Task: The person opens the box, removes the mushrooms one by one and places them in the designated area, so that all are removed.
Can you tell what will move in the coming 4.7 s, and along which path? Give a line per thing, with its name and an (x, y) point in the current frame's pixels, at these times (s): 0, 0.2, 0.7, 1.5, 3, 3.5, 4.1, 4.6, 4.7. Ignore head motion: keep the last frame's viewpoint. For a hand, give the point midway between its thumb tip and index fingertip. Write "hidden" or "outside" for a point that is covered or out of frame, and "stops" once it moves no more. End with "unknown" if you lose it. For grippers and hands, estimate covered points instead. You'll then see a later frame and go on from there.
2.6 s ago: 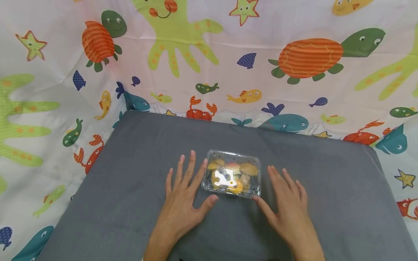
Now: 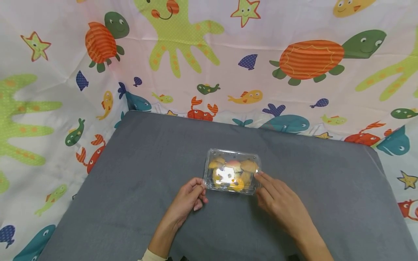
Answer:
clear plastic clamshell box: (233, 172) (233, 172) (231, 171) (234, 173) (235, 165) (235, 163) stops
right hand: (260, 193) (260, 193) (261, 191) (267, 173) (271, 139) (271, 134) (268, 132) (265, 136) (265, 137)

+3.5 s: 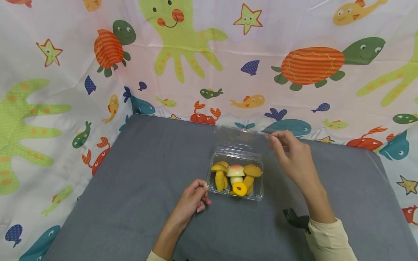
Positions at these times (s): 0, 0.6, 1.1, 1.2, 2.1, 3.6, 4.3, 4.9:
right hand: (273, 138) (270, 136) (267, 140) (267, 140) (265, 143) (262, 149) stops

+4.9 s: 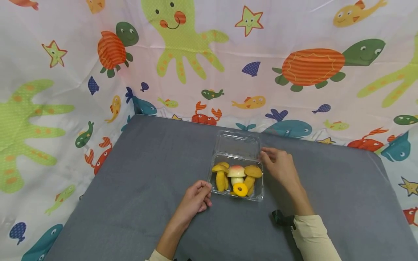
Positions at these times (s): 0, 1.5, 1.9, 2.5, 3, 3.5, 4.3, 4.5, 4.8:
right hand: (262, 150) (262, 160) (262, 167) (262, 173) (259, 174) (257, 174) stops

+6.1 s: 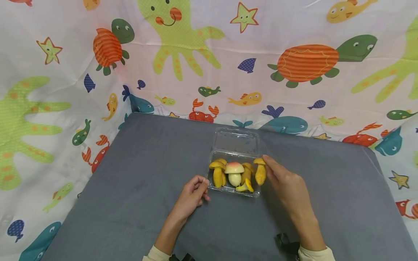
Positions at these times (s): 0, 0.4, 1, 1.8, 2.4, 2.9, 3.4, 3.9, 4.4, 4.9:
yellow-brown mushroom with domed cap: (261, 171) (266, 169) (273, 166) (277, 163) (275, 160) (274, 159) (274, 158) (274, 159) (273, 162) (273, 164)
right hand: (267, 164) (273, 163) (278, 159) (281, 155) (278, 153) (277, 151) (277, 151) (277, 151) stops

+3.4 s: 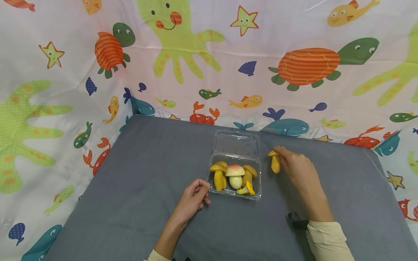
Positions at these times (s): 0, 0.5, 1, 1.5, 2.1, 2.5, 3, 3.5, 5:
right hand: (278, 153) (278, 154) (277, 155) (276, 156) (277, 157) (277, 157) (278, 156) (278, 154) (269, 159)

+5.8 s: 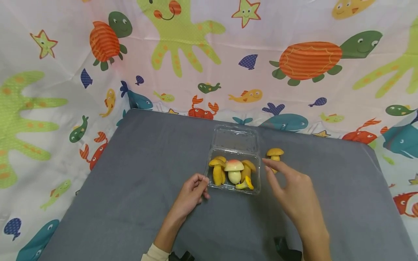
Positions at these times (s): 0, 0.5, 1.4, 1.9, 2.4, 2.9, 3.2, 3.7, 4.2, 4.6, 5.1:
right hand: (266, 164) (262, 174) (250, 180) (247, 181) (246, 181) (247, 182) (247, 182) (249, 180) (250, 176) (252, 175) (255, 175)

